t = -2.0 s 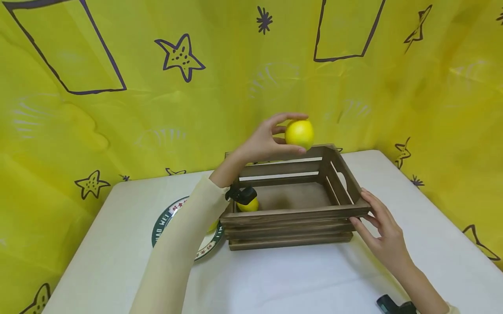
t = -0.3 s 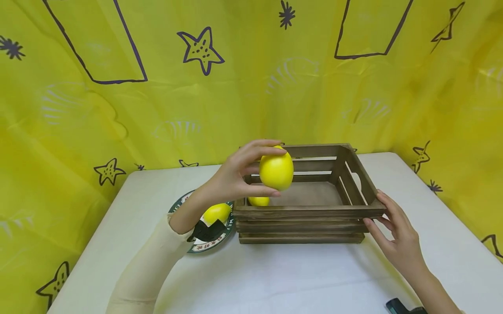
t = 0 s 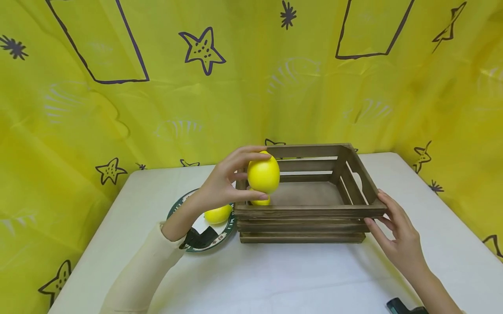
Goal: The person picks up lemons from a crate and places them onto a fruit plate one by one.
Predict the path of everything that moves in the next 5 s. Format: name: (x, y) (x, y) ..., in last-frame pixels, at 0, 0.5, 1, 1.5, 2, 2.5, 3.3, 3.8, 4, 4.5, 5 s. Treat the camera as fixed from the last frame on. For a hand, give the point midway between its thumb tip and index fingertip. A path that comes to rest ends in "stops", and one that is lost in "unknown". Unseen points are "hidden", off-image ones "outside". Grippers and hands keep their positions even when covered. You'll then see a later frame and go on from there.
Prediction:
yellow lemon: (263, 174) (242, 174) (225, 179) (215, 187) (209, 188) (206, 191) (206, 197) (212, 196) stops
left hand: (270, 178) (248, 177) (229, 180) (219, 185) (214, 185) (213, 189) (211, 195) (211, 195) (210, 195) (216, 188) (224, 176)

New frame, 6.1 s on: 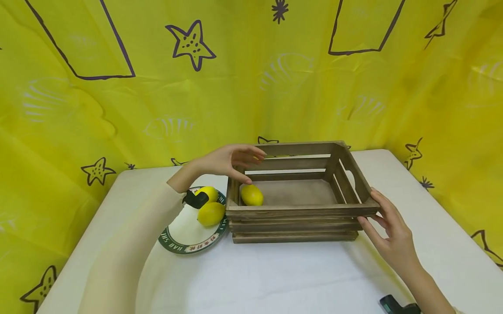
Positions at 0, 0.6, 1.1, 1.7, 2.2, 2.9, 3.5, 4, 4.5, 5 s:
yellow lemon: (251, 195) (251, 195) (251, 195) (253, 197) (262, 196) (278, 179) (279, 170) (275, 171) (257, 163) (237, 162)
left hand: (261, 169) (274, 181) (266, 194) (263, 201) (271, 198) (285, 182) (286, 173) (282, 174) (262, 168) (240, 167)

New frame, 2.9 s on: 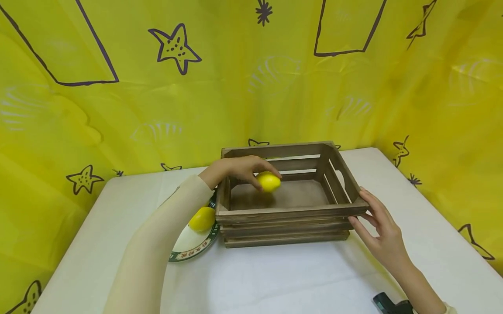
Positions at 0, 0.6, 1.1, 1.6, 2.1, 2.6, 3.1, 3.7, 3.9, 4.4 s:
yellow lemon: (268, 181) (268, 172) (263, 173) (245, 166) (223, 166) (194, 175) (181, 199) (173, 219) stops
left hand: (276, 184) (276, 175) (272, 176) (251, 171) (228, 170) (199, 180) (188, 201) (183, 218) stops

